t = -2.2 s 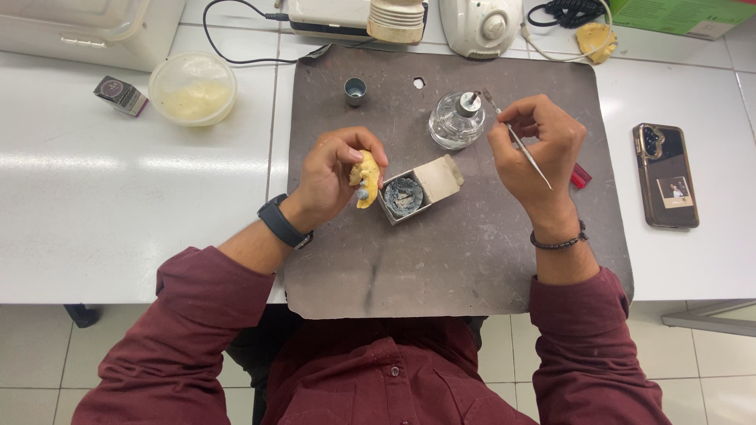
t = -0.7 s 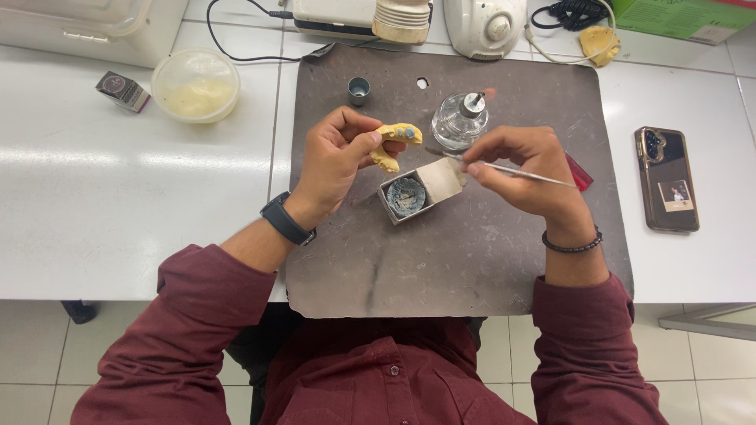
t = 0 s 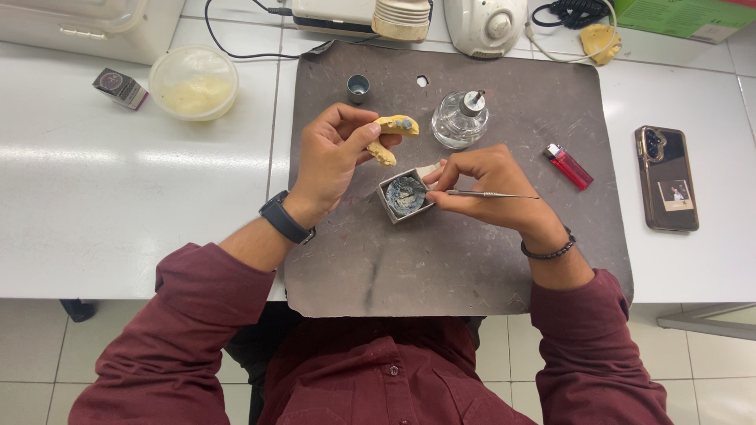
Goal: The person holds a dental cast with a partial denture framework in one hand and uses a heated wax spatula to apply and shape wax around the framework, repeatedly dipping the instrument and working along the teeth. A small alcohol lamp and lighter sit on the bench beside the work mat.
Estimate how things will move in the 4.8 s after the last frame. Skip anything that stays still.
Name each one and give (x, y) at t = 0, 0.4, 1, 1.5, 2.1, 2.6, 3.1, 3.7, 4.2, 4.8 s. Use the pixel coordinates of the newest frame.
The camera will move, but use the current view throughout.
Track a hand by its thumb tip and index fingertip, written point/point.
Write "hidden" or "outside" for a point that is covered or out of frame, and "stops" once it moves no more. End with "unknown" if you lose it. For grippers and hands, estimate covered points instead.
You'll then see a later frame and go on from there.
yellow dental cast: (391, 130) (392, 130) (404, 140) (408, 153) (407, 156) (407, 156) (405, 158) (398, 158) (395, 160) (391, 159)
metal wax spatula: (472, 194) (461, 194) (529, 155) (517, 166) (514, 166) (514, 167) (518, 164) (530, 153) stops
left hand: (374, 125)/(376, 118) (377, 129)/(379, 120) (394, 150)/(392, 135) (401, 166)/(401, 149) (402, 168)/(403, 152) (401, 169)/(403, 152) (399, 167)/(402, 151) (394, 159)/(396, 147) (382, 149)/(390, 142) (378, 146)/(387, 138)
right hand: (430, 197)/(443, 195) (426, 191)/(438, 191) (479, 140)/(486, 139) (464, 147)/(483, 154) (462, 148)/(482, 157) (461, 149)/(480, 156) (467, 144)/(483, 151) (493, 121)/(512, 122) stops

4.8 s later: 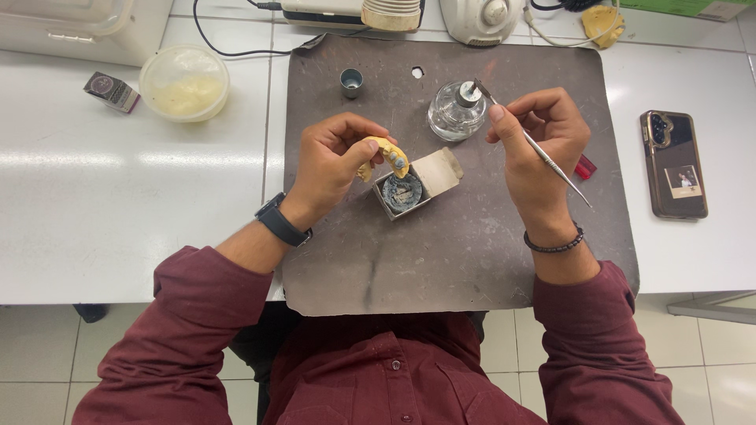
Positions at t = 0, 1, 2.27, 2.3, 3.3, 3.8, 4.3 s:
yellow dental cast: (389, 153) (391, 142) (386, 134) (386, 134) (395, 144) (398, 153) (398, 154)
metal wax spatula: (533, 143) (538, 127) (481, 188) (476, 190) (513, 153) (508, 161) (507, 162)
left hand: (375, 141)/(384, 133) (379, 138)/(385, 128) (372, 130)/(377, 120) (372, 130)/(377, 120) (384, 149)/(390, 131) (391, 162)/(396, 145) (393, 167)/(397, 149)
right hand: (495, 107)/(514, 110) (509, 100)/(518, 100) (434, 188)/(452, 187) (431, 191)/(448, 190) (464, 144)/(474, 144) (455, 152)/(477, 154) (453, 153)/(472, 157)

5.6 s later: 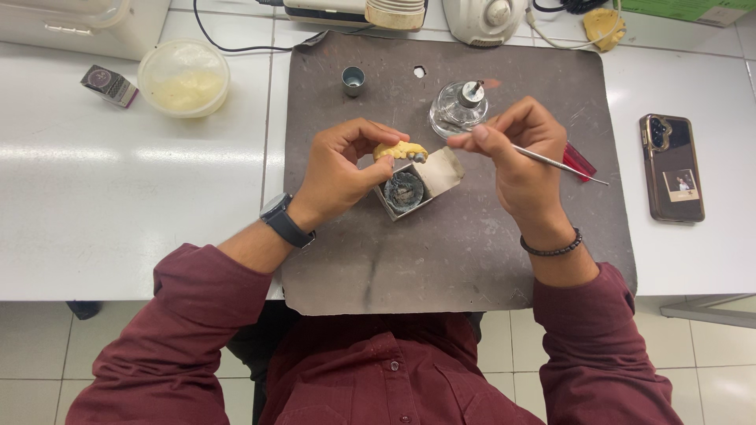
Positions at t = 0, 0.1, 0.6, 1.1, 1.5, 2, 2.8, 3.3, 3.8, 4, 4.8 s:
yellow dental cast: (402, 151) (401, 151) (399, 149) (405, 147) (410, 160) (400, 167) (402, 156) (402, 157) (402, 149) stops
metal wax spatula: (528, 153) (535, 155) (511, 161) (486, 163) (486, 163) (493, 186) (529, 172) (583, 150) (551, 132) (527, 136) (518, 132)
left hand: (392, 158)/(395, 143) (390, 158)/(395, 143) (388, 155)/(393, 138) (394, 155)/(399, 137) (406, 175)/(412, 147) (389, 167)/(403, 151) (389, 155)/(404, 136) (389, 155)/(406, 139) (390, 153)/(404, 131) stops
right hand: (478, 125)/(492, 131) (495, 119)/(501, 125) (475, 136)/(461, 136) (436, 152)/(447, 146) (436, 151)/(448, 146) (430, 175)/(444, 161) (495, 143)/(482, 141) (575, 98)/(566, 116) (526, 104)/(528, 101) (505, 111)/(512, 111) (497, 113)/(500, 108)

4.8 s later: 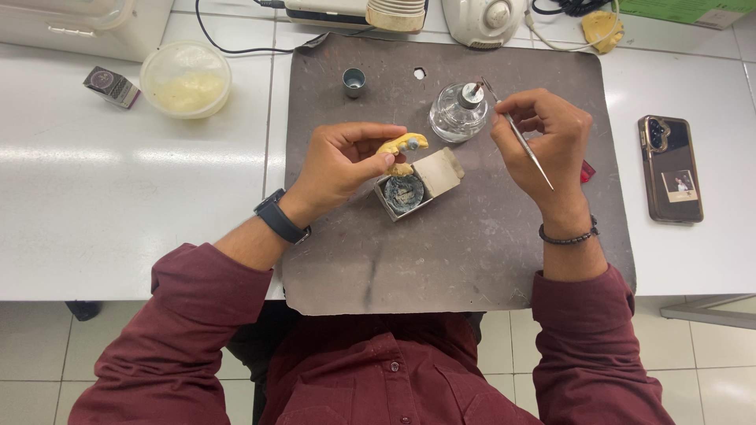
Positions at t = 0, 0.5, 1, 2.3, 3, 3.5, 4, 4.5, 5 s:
yellow dental cast: (402, 145) (391, 126) (391, 127) (404, 151) (404, 151) (405, 150) (404, 150) (397, 139) (399, 136)
metal wax spatula: (517, 133) (475, 195) (462, 198) (509, 170) (509, 172) (509, 171) (519, 169) (523, 145) (523, 143)
left hand: (393, 157)/(403, 130) (384, 138)/(389, 112) (385, 140)/(390, 113) (400, 170)/(414, 139) (399, 170)/(412, 139) (400, 171)/(413, 139) (402, 168)/(410, 137) (384, 143)/(397, 120) (386, 144)/(397, 119)
right hand: (497, 114)/(500, 109) (434, 193)/(450, 192) (426, 191)/(445, 192) (463, 147)/(481, 156) (460, 150)/(476, 155) (460, 150)/(476, 155) (465, 140)/(483, 146) (499, 117)/(507, 113) (499, 113)/(508, 112)

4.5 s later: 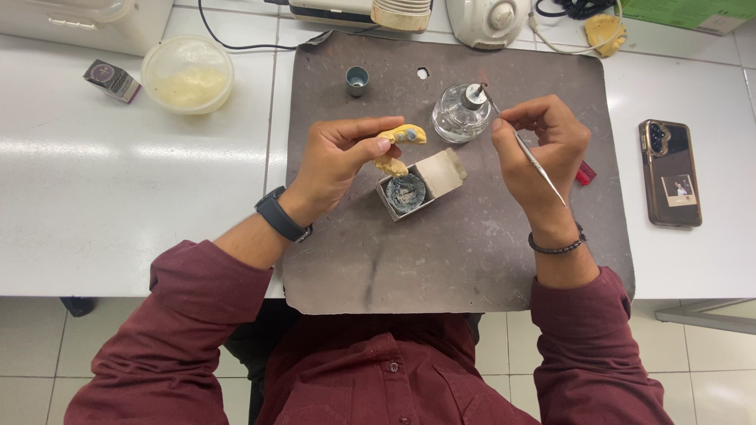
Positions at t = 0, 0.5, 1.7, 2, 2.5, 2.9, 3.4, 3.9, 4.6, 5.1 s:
metal wax spatula: (524, 146) (525, 145) (516, 136) (516, 136) (518, 166) (470, 192) (471, 190) (518, 160) (514, 166) (514, 167)
left hand: (386, 142)/(399, 120) (387, 143)/(399, 118) (386, 149)/(400, 125) (386, 147)/(400, 124) (390, 146)/(399, 117) (387, 141)/(395, 112) (390, 146)/(396, 116) (402, 165)/(414, 129) (402, 170)/(415, 136) (402, 171)/(416, 137)
right hand: (501, 118)/(509, 115) (500, 114)/(510, 113) (491, 108)/(498, 104) (489, 108)/(498, 104) (468, 152)/(478, 150) (430, 187)/(451, 189) (433, 184)/(450, 184) (477, 139)/(496, 147) (471, 142)/(490, 153) (470, 143)/(491, 153)

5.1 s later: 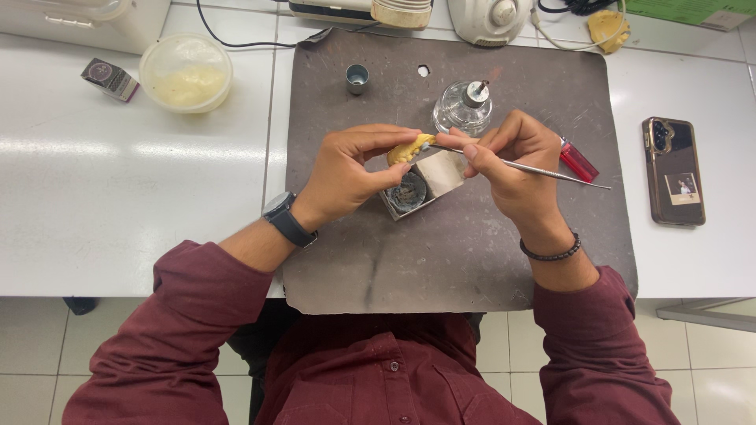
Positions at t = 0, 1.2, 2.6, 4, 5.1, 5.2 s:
metal wax spatula: (516, 165) (517, 165) (549, 140) (479, 170) stops
left hand: (402, 170)/(416, 135) (402, 170)/(415, 135) (388, 143)/(401, 122) (396, 147)/(409, 134) stops
right hand: (471, 142)/(492, 152) (472, 141)/(491, 151) (514, 105)/(532, 109) (426, 163)/(441, 153) stops

